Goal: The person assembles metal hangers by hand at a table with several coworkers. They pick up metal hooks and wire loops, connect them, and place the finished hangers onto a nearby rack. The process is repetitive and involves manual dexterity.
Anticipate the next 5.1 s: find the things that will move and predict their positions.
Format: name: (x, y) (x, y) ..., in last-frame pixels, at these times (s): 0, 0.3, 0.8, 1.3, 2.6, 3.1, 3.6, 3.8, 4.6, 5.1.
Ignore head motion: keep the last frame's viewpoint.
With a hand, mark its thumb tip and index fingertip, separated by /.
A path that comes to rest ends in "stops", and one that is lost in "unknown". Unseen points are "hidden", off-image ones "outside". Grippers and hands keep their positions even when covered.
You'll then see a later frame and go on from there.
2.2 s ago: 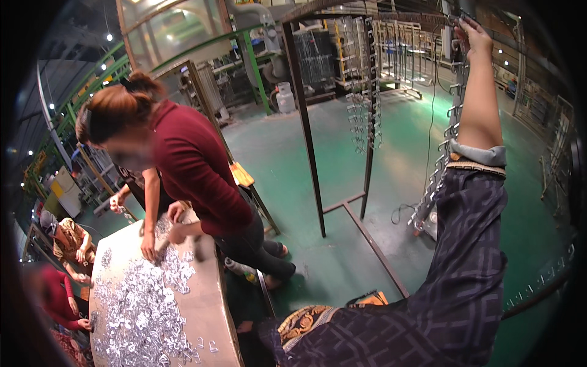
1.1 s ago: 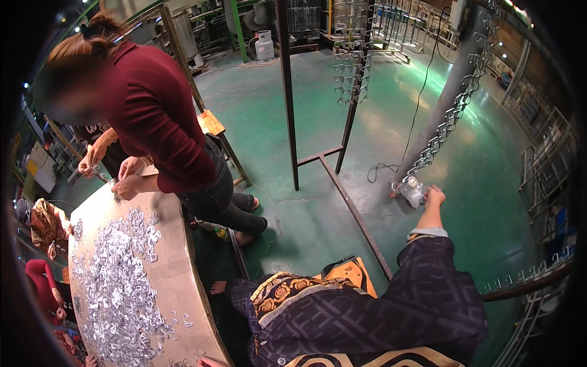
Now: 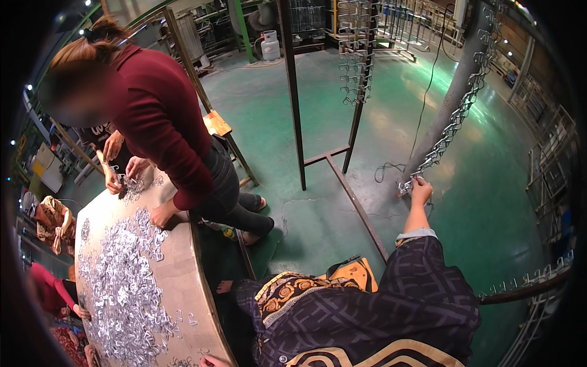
short chain of hooks and wire loops: hidden hidden hidden (404, 187) (221, 320) (225, 333) (227, 338) (228, 337) (220, 342) (221, 342)
flat silver metal hook: (193, 319) (193, 319) (193, 319) (193, 319) (193, 319) (193, 319) (197, 317) (199, 314) (213, 344) hidden
left hand: (201, 355)/(200, 355) (200, 355)/(199, 355) (201, 355)/(200, 354) (202, 354)/(201, 354) (220, 339)/(214, 339) (229, 336)/(226, 336) (231, 338)/(228, 340) (230, 339)/(229, 340) (229, 339)/(227, 340) (214, 356)/(212, 357)
right hand: (412, 179)/(415, 178) (410, 183)/(412, 181) (403, 184)/(407, 186) (403, 183)/(406, 185) (223, 313)/(220, 309) (231, 331)/(223, 330) (204, 317)/(195, 314) (203, 313)/(198, 311) (220, 335)/(213, 338) (225, 333)/(217, 336)

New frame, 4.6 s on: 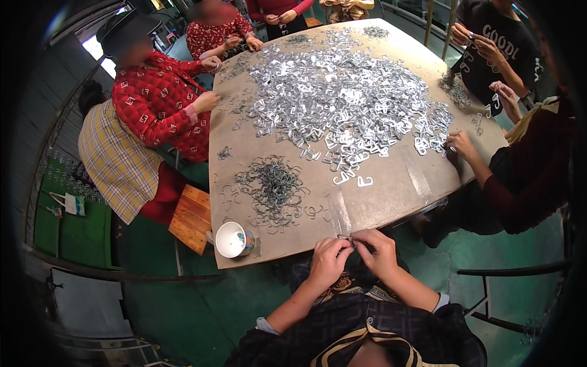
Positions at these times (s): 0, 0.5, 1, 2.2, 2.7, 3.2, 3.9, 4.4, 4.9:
short chain of hooks and wire loops: (346, 239) (347, 242) (348, 247) (344, 250) (347, 250) (351, 254) (353, 255) (351, 245) (346, 244)
flat silver metal hook: (365, 182) (365, 182) (365, 182) (365, 182) (365, 182) (361, 183) (384, 190) (353, 236) (347, 243)
thin wire loop: hidden hidden (301, 224) (333, 246) (345, 248) hidden hidden hidden hidden
left hand: (350, 249)/(347, 246) (314, 219)/(313, 216) (301, 224)/(300, 222) (329, 247)/(327, 245) (342, 252)/(340, 251) (345, 256)/(344, 254) (348, 257)/(348, 254) (349, 253)/(346, 249) (333, 248)/(332, 242)
right hand: (357, 242)/(354, 235) (359, 247)/(356, 240) (361, 250)/(358, 243) (353, 254)/(353, 241) (359, 243)/(361, 232) (361, 190)/(362, 180) (373, 196)/(380, 191) (355, 236)/(358, 234) (353, 247)/(358, 245)

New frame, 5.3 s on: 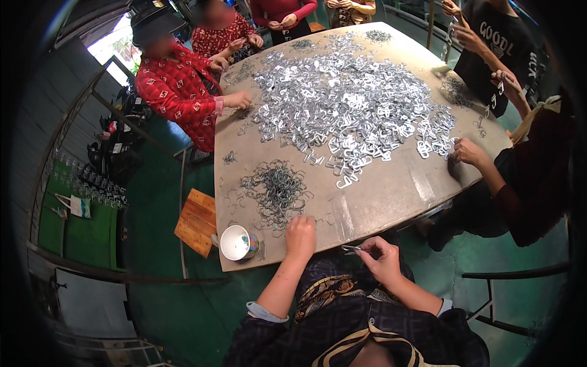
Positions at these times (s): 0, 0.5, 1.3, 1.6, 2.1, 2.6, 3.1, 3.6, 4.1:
short chain of hooks and wire loops: (350, 249) (350, 249) (348, 254) (351, 256) (354, 259) (357, 261) (358, 261) (359, 249) (352, 248)
handful of silver metal hooks: hidden hidden (377, 149) (382, 149) (366, 177) stops
flat silver metal hook: hidden hidden hidden hidden hidden (370, 201) (378, 194) (361, 238) (353, 246)
thin wire loop: hidden (333, 235) (350, 251) hidden hidden hidden hidden hidden hidden
left hand: (311, 225)/(312, 222) (330, 238)/(329, 235) (345, 258)/(344, 254) (346, 260)/(345, 256) (354, 263)/(354, 259) (354, 265)/(354, 262) (354, 265)/(353, 262) (355, 256)/(354, 251) (354, 256)/(352, 251)
right hand: (358, 251)/(363, 248) (357, 253)/(361, 242) (369, 214)/(375, 199) (366, 162)/(377, 142) (359, 204)/(360, 185) (369, 210)/(371, 196) (378, 197)/(376, 188) (367, 242)/(358, 228) (359, 252)/(355, 231)

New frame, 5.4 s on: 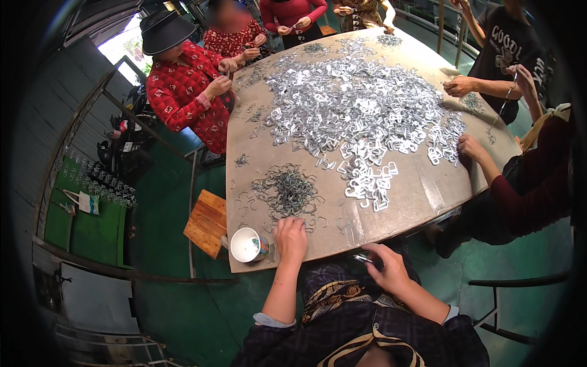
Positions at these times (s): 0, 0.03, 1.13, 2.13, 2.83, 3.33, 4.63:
flat silver metal hook: hidden hidden hidden (381, 204) (381, 204) (379, 202) (361, 251)
left hand: (302, 226)/(302, 222) (306, 226)/(307, 221) (350, 250)/(346, 248) (354, 264)/(351, 260) (358, 262)/(353, 259) (361, 263)/(356, 261) (360, 267)/(355, 262)
right hand: (368, 265)/(364, 247) (368, 265)/(364, 247) (365, 264)/(364, 246) (364, 262)/(363, 241) (378, 218)/(388, 203) (378, 208)/(380, 197) (364, 258)/(361, 237)

